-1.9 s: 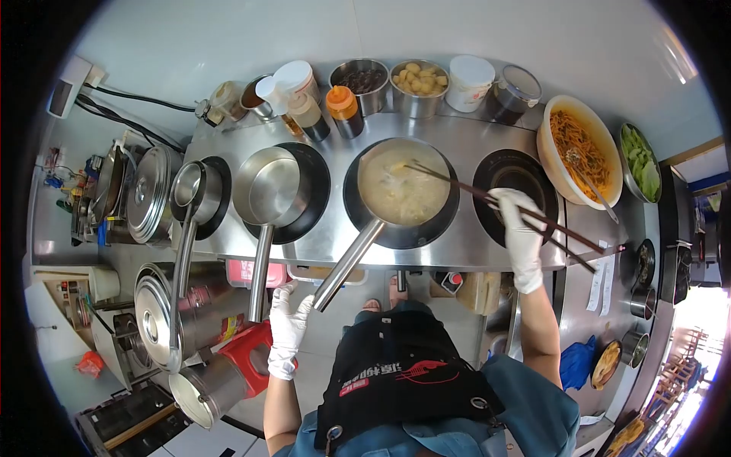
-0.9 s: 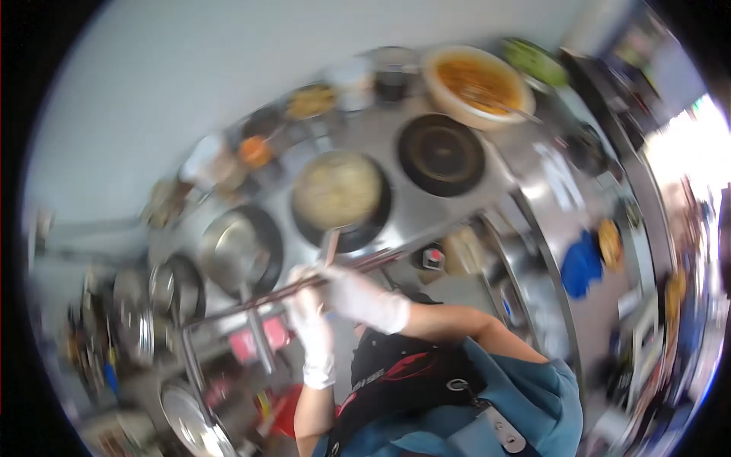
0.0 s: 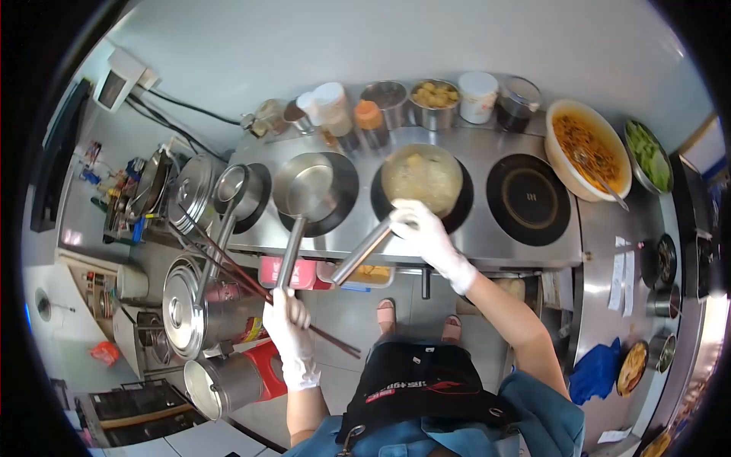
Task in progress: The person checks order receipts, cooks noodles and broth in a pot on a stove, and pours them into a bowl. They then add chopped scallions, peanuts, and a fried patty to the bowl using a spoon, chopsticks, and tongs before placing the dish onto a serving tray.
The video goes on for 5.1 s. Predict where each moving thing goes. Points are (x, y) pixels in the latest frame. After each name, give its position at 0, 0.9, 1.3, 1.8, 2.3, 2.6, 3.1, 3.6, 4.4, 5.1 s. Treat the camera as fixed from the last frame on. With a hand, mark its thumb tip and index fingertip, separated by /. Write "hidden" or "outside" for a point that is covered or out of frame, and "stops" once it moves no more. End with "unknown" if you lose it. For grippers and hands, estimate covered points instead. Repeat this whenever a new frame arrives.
long dark wooden chopsticks: (265, 296) (233, 238) (233, 226) (244, 217) (229, 221) (218, 220) (356, 252) (556, 241) (580, 257) (576, 257)
squeeze bottle with beige cap: (340, 129) (330, 126) (441, 171) (481, 192) (334, 128) (338, 125) (342, 131) stops
blue cloth: (595, 371) (595, 371) (595, 371) (595, 371) (595, 371) (595, 371) (595, 371) (595, 371) (595, 371) (626, 320)
left hand: (274, 289)/(289, 295) (250, 254)/(259, 263) (250, 238)/(259, 246) (260, 227)/(269, 238) (242, 230)/(250, 240) (239, 231)/(245, 239) (331, 210)/(336, 237) (558, 262)/(554, 276) (580, 276)/(573, 289) (576, 281)/(573, 293)
right hand: (393, 227)/(396, 204) (313, 137)/(339, 117) (452, 180)/(446, 150) (491, 201)/(488, 175) (318, 138)/(334, 116) (330, 134)/(350, 119) (523, 242)/(525, 231) (609, 311)/(618, 302) (618, 328)/(626, 322) (639, 320)/(645, 317)

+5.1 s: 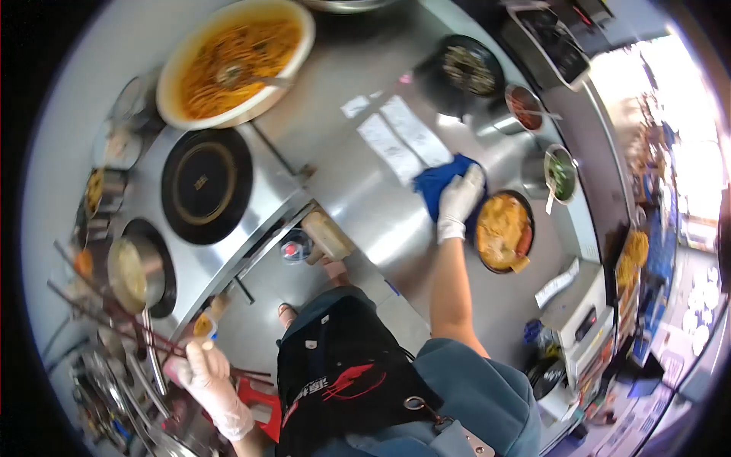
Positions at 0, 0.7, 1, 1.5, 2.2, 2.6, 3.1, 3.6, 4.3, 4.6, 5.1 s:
long dark wooden chopsticks: (152, 342) (142, 448) (129, 430) (117, 411) (120, 409) (116, 408) (130, 400) (281, 367) (308, 364) stops
squeeze bottle with orange cap: (90, 262) (90, 262) (87, 259) (70, 291) (128, 255) (123, 250) (126, 182) stops
blue cloth: (443, 186) (449, 215) stops
left hand: (188, 342)/(203, 346) (146, 439)/(153, 435) (139, 429)/(144, 429) (129, 416)/(135, 416) (131, 415)/(139, 415) (124, 411)/(131, 410) (119, 391)/(121, 384) (226, 360)/(222, 354) (212, 319)/(197, 310) (206, 305)/(203, 306) (203, 321)/(199, 317)
right hand: (464, 175)/(474, 164) (114, 319)/(102, 287) (87, 275)/(86, 249) (72, 311)/(61, 285) (117, 262)/(115, 257) (120, 270)/(107, 242) (122, 257)/(117, 222) (316, 396)/(307, 394) (330, 378)/(324, 375) stops

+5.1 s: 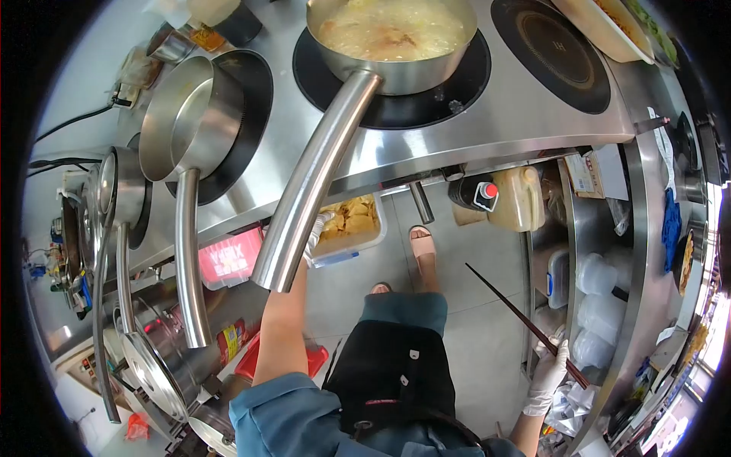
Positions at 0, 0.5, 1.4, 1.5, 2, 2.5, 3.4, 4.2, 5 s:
long dark wooden chopsticks: (529, 324) (561, 328) (544, 292) (536, 304) (631, 225) (587, 32) outside (389, 30) (393, 47)
handful of fried tofu skin sheets: hidden (420, 164) (374, 32) (374, 32) (374, 32) hidden hidden hidden hidden
left hand: (329, 213)/(322, 205) (448, 203)/(428, 149) (342, 214)/(332, 205) (349, 208)/(340, 199) (401, 225)/(405, 200) (331, 181)/(281, 91) (146, 429)/(122, 415) (86, 360)/(94, 350) (120, 348)/(133, 332)
right hand: (568, 343)/(553, 341) (597, 349)/(582, 344) (580, 328)/(573, 319) (570, 334)/(567, 323) (690, 315)/(682, 292) (618, 31)/(604, 8) unknown

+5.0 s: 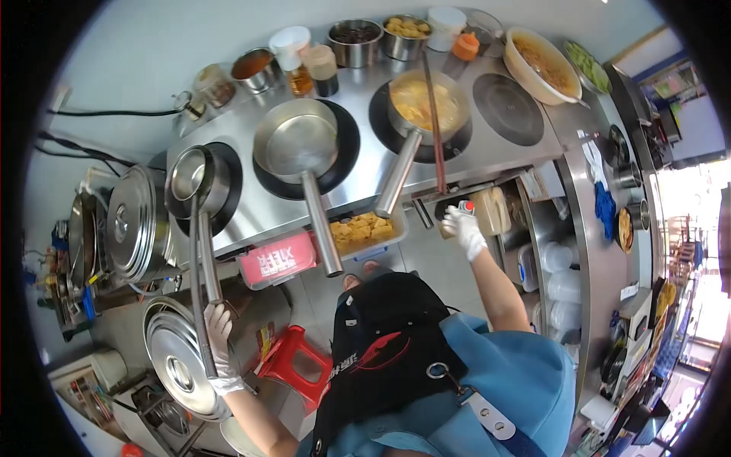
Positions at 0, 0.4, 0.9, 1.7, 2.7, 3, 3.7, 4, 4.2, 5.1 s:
round steel stockpot lid: (130, 223) (130, 223) (130, 223) (127, 226) (110, 248) stops
long-handled steel ladle: (194, 211) (194, 211) (194, 211) (183, 207) (198, 191) (203, 127) (85, 175) (123, 218) (144, 226) (144, 220)
wide steel saucepan with long handle: (296, 141) (296, 141) (296, 141) (296, 141) (296, 141) (296, 141) (140, 217) (131, 331) (125, 347) (113, 335)
left hand: (202, 317)/(213, 304) (198, 341)/(209, 331) (159, 301)/(166, 294) (121, 224)/(123, 226) (125, 228)/(129, 227) (294, 220)/(302, 221) (140, 359)/(145, 346) (163, 403)/(165, 392) (155, 399)/(159, 392) (132, 378)/(138, 371)
right hand: (452, 204)/(448, 209) (437, 189)/(427, 197) (331, 269)/(330, 296) (171, 278)/(182, 282) (199, 282)/(218, 274) (212, 276)/(244, 235) (76, 217)/(95, 189) (118, 227)/(120, 215) (139, 224)/(139, 221) (139, 225)/(138, 225)

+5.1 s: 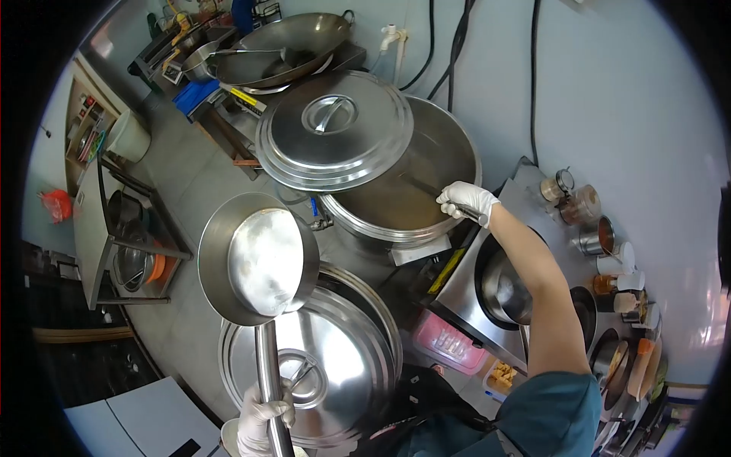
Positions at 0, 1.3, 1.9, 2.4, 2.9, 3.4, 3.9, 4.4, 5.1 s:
long-handled steel ladle: (436, 194) (599, 322) (578, 302) (579, 299) (624, 356) (605, 405) (615, 412) stops
wide steel saucepan with long handle: (258, 259) (416, 215) (427, 222) (436, 223) (453, 226) (540, 261) (630, 342) (592, 354) (578, 333)
left hand: (288, 407)/(290, 386) (427, 358)/(425, 354) (435, 362)/(431, 357) (439, 375)/(437, 363) (447, 383)/(445, 370) (519, 440)/(516, 419) outside/(596, 446) (578, 431)/(575, 427) (561, 406)/(553, 404)
right hand: (441, 200)/(443, 201) (616, 399)/(609, 366) (590, 397)/(601, 354) (581, 400)/(598, 366) (601, 445)/(605, 410) (575, 422)/(570, 422) (557, 416)/(542, 415) (517, 451)/(511, 449) (520, 427)/(511, 426)

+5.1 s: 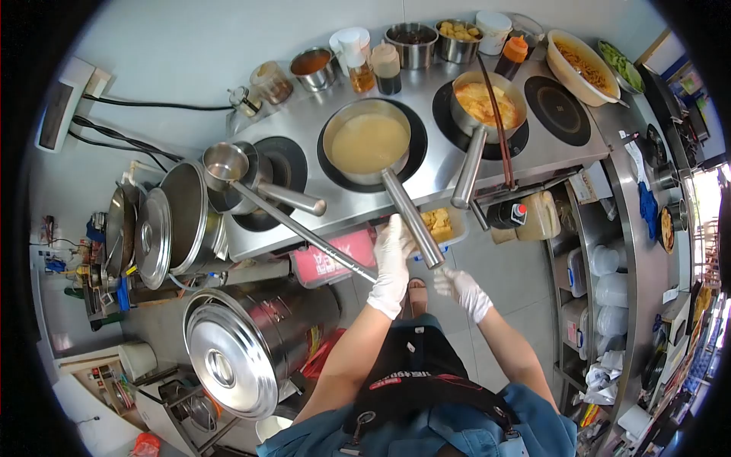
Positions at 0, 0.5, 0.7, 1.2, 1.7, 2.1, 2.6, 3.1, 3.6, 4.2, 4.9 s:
long dark wooden chopsticks: (498, 120) (498, 120) (498, 120) (498, 120) (498, 120) (498, 120) (498, 120) (485, 141) (469, 167) (695, 277) hidden
left hand: (394, 219)/(399, 224) (276, 292)/(281, 287) (272, 263)/(285, 257) (291, 215)/(299, 212) (255, 254)/(272, 250) (349, 270)/(326, 253) (549, 213)/(548, 204) (607, 150)/(604, 136) (539, 147)/(518, 140) (695, 313)/(689, 314) (685, 313)/(679, 315)
right hand: (445, 269)/(435, 274) (394, 223)/(393, 227) (392, 217)/(391, 224) (384, 225)/(386, 228) (544, 209)/(548, 202) (538, 149)/(533, 126) (585, 203)/(593, 184) (663, 293)/(664, 289) (635, 275)/(633, 269) (695, 297)/(700, 290) unknown

